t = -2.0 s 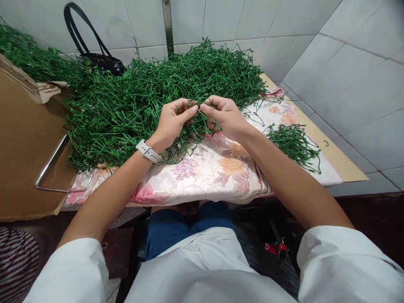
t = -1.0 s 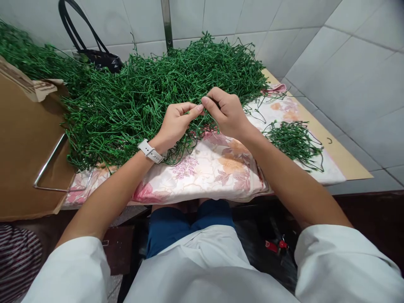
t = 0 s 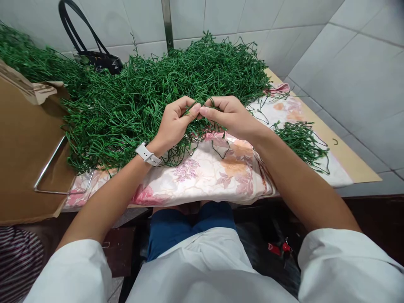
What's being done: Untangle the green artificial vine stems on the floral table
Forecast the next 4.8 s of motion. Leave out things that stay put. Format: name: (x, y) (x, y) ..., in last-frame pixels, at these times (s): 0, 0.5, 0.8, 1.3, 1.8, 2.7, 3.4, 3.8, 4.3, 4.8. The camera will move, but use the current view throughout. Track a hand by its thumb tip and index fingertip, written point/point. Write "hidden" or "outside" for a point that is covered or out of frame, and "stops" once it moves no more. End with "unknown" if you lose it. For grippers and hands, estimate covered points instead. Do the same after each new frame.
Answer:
small bunch of green vine stems: (208, 108) (238, 102) (275, 72) (220, 157) (282, 141) hidden hidden hidden hidden hidden
tangled cluster of green vine stems: (186, 140) (172, 139) (177, 141) (177, 141) (176, 142) (174, 138) (181, 129) (180, 130) (184, 130) (186, 133)
single green vine stem: (220, 151) (220, 151) (220, 151) (219, 159) (282, 143) hidden hidden hidden hidden hidden
left hand: (208, 104)/(194, 117) (188, 83)/(178, 102) (196, 95)/(187, 108) (195, 97)/(185, 110) (199, 102)/(188, 113) (187, 91)/(189, 98) (181, 94)/(177, 87) (180, 94)/(173, 89) (192, 96)/(184, 93) (202, 108)/(194, 94)
right hand: (197, 109)/(210, 119) (226, 77)/(239, 92) (258, 71)/(274, 77) (218, 154)/(218, 155) (280, 129)/(281, 128) unknown

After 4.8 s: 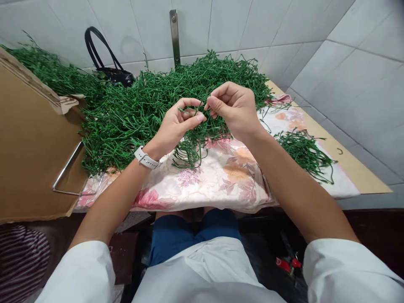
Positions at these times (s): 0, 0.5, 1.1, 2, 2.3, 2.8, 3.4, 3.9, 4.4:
left hand: (206, 118)/(199, 106) (204, 114)/(202, 108) (201, 111)/(196, 111) (198, 103)/(194, 111) (197, 104)/(193, 112) (195, 102)/(193, 111) (198, 93)/(193, 120) (203, 100)/(191, 125) (203, 100)/(193, 128)
right hand: (207, 98)/(211, 102) (207, 97)/(207, 96) (201, 108)/(211, 108) (200, 109)/(204, 108) (203, 105)/(208, 104) (202, 110)/(202, 105) (210, 113)/(207, 109) (192, 116)/(201, 117) (198, 110)/(208, 123)

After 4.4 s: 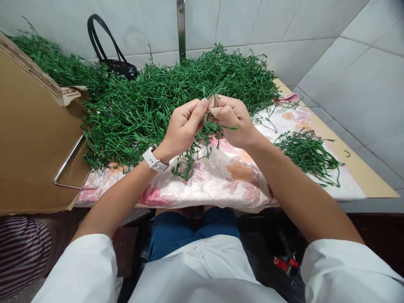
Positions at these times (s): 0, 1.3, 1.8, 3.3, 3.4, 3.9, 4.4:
tangled cluster of green vine stems: (196, 141) (190, 144) (192, 146) (184, 141) (186, 141) (185, 145) (189, 147)
left hand: (212, 95)/(199, 124) (211, 95)/(192, 122) (209, 92)/(194, 123) (202, 99)/(189, 106) (204, 99)/(190, 108) (205, 108)/(194, 111) (204, 110)/(199, 113)
right hand: (207, 104)/(215, 119) (201, 112)/(208, 116) (205, 115)/(211, 120) (218, 135)/(237, 137) (224, 166)/(236, 166) (235, 160)/(241, 163) unknown

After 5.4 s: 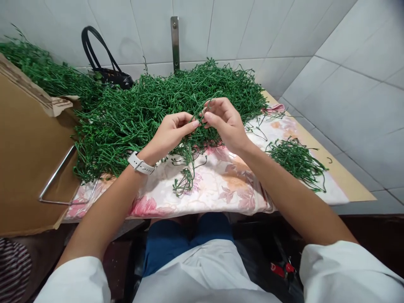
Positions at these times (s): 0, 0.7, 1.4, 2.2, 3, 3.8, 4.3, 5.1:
tangled cluster of green vine stems: (188, 157) (192, 160) (191, 160) (189, 158) (193, 152) (200, 164) (186, 166) (180, 175)
short green vine sprig: hidden hidden hidden hidden hidden hidden (213, 151) (222, 154)
left hand: (208, 124)/(195, 129) (201, 117)/(193, 131) (217, 126)/(197, 135) (213, 125)/(202, 129) (195, 105)/(196, 116) (210, 124)/(194, 136) (217, 142)/(200, 147) (225, 141)/(202, 152)
right hand: (203, 117)/(203, 113) (196, 128)/(202, 130) (208, 132)/(220, 136) (211, 118)/(218, 113) (200, 128)/(204, 128) (200, 130)/(207, 132) (208, 144)/(218, 148) (216, 149)/(229, 151)

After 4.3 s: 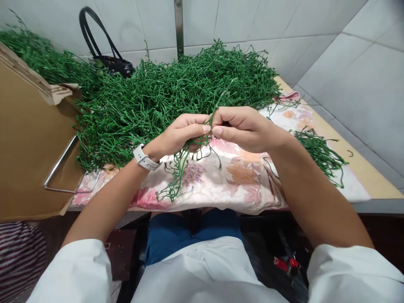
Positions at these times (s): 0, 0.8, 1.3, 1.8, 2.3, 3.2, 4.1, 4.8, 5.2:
tangled cluster of green vine stems: (187, 157) (179, 165) (160, 134) (197, 141) (204, 149) (207, 145) (204, 142) (212, 144) (214, 145)
short green vine sprig: (216, 140) (225, 141) (281, 106) (294, 146) hidden hidden hidden hidden hidden
left hand: (221, 129)/(202, 136) (230, 126)/(203, 140) (179, 61)/(165, 103) (199, 97)/(198, 110) (215, 115)/(203, 125) (207, 108)/(203, 114) (190, 94)/(191, 97) (197, 88)/(194, 105) (178, 82)/(179, 96)
right hand: (211, 131)/(222, 137) (219, 135)/(234, 139) (234, 109)/(256, 120) (268, 130)/(292, 137) (262, 114)/(262, 114) (195, 119)/(203, 122) (218, 98)/(214, 107) (211, 106)/(212, 110) (204, 116)/(211, 119)

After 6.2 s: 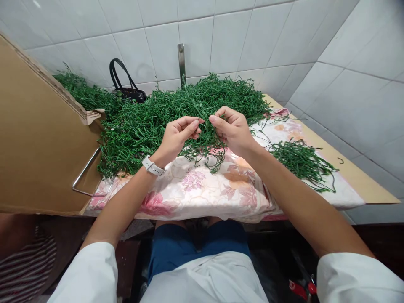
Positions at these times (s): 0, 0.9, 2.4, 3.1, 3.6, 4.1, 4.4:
thin green vine sprig: hidden hidden (211, 124) (213, 123) (228, 121) (297, 149) (295, 156)
left hand: (203, 121)/(201, 122) (216, 136)/(194, 147) (213, 129)/(205, 135) (209, 132)/(196, 140) (201, 138)/(197, 144) (201, 130)/(194, 136) (202, 131)/(192, 137)
right hand: (209, 117)/(218, 123) (204, 128)/(206, 129) (207, 123)/(211, 125) (202, 127)/(209, 131) (238, 117)/(242, 120) (294, 153)/(293, 149) (284, 137)/(285, 140)

